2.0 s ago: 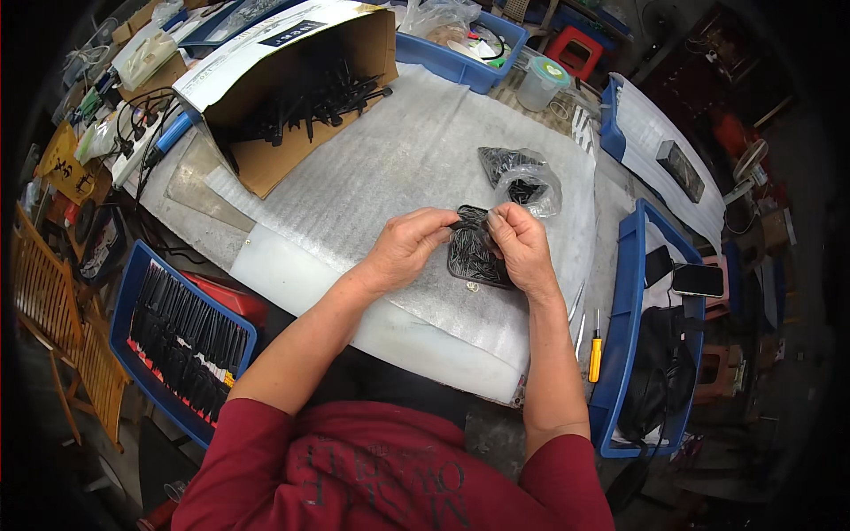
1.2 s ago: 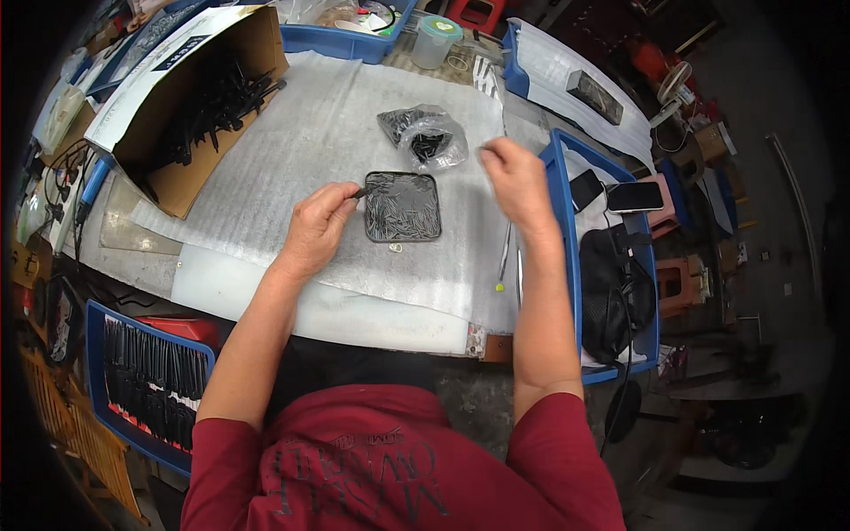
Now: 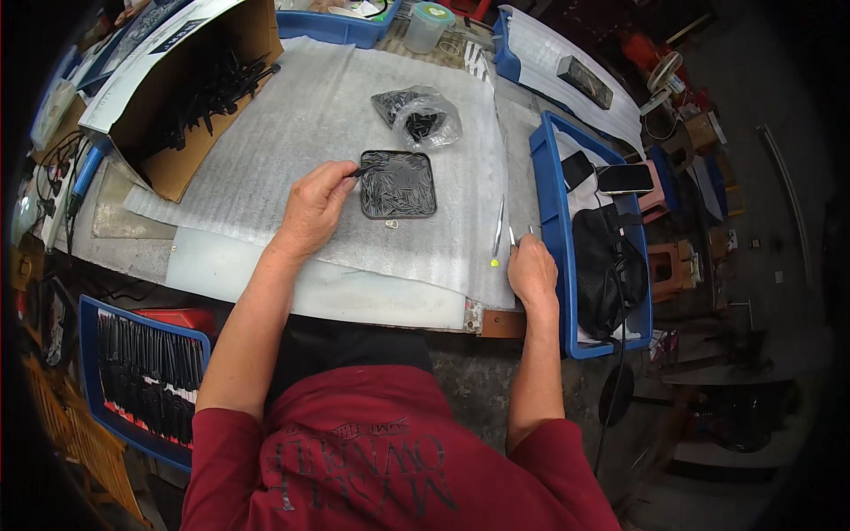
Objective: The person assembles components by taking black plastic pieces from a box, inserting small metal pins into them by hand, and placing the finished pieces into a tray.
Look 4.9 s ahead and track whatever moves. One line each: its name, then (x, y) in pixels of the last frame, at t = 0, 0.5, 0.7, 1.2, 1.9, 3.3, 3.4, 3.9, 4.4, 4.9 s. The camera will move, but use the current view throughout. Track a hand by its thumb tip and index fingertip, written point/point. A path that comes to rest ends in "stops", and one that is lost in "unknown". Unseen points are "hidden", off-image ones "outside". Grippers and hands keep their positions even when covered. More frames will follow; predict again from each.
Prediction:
black plastic pen-shaped piece: (359, 173) (374, 180) (390, 201) (396, 241) (392, 246) (388, 250) (388, 248) (383, 241) (381, 244) (366, 207)
slim metal blade tool: (514, 247) (526, 236) (532, 227) (443, 260) (435, 266) (419, 262) (418, 261) (437, 246) (512, 232) hidden
left hand: (351, 178)/(354, 169) (367, 188)/(372, 176) (379, 207)/(388, 192) (378, 245)/(390, 230) (374, 250)/(384, 237) (360, 255)/(375, 246) (361, 255)/(376, 244) (361, 248)/(373, 236) (371, 249)/(380, 237) (354, 218)/(360, 204)
right hand: (519, 248)/(525, 249) (523, 235)/(526, 236) (525, 229)/(526, 225) (457, 266)/(457, 253) (453, 271)/(449, 259) (443, 260)/(438, 254) (445, 260)/(438, 253) (457, 251)/(454, 242) (517, 237)/(518, 219) (517, 239)/(523, 224)

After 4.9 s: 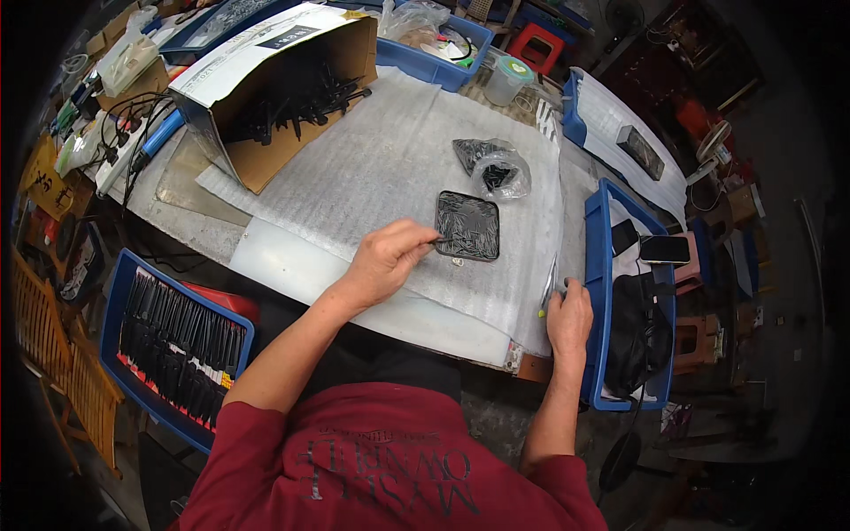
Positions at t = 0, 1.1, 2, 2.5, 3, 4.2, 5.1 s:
black plastic pen-shaped piece: (440, 240) (442, 217) stops
small black plastic cap: hidden hidden hidden hidden hidden (483, 200) (468, 210)
left hand: (428, 247)/(435, 237) (434, 222)/(438, 213) stops
right hand: (561, 292)/(570, 280) (483, 223)/(482, 214) (466, 209)/(465, 212) (467, 207)/(462, 211) (518, 185)/(516, 185) (488, 200)/(479, 195) (473, 204)/(471, 204)

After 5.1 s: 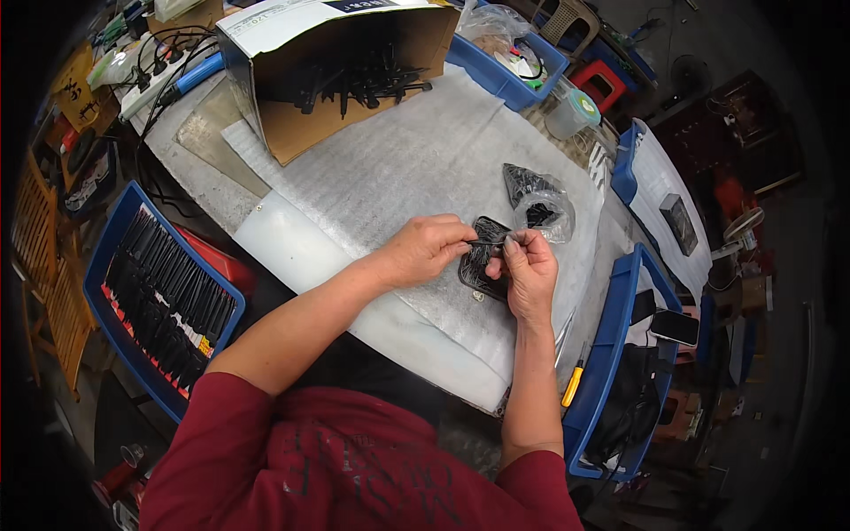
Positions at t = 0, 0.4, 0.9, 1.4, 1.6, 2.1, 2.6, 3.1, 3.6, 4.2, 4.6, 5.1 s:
right hand: (511, 239)/(508, 238) (502, 240)/(500, 239) (502, 241)/(501, 243) (503, 243)/(501, 245) (501, 241)/(499, 245) (499, 237)/(498, 245) (498, 238)/(496, 250) (490, 247)/(490, 247) (504, 236)/(494, 250) (493, 243)/(494, 257) (498, 243)/(493, 245) (505, 238)/(491, 250)

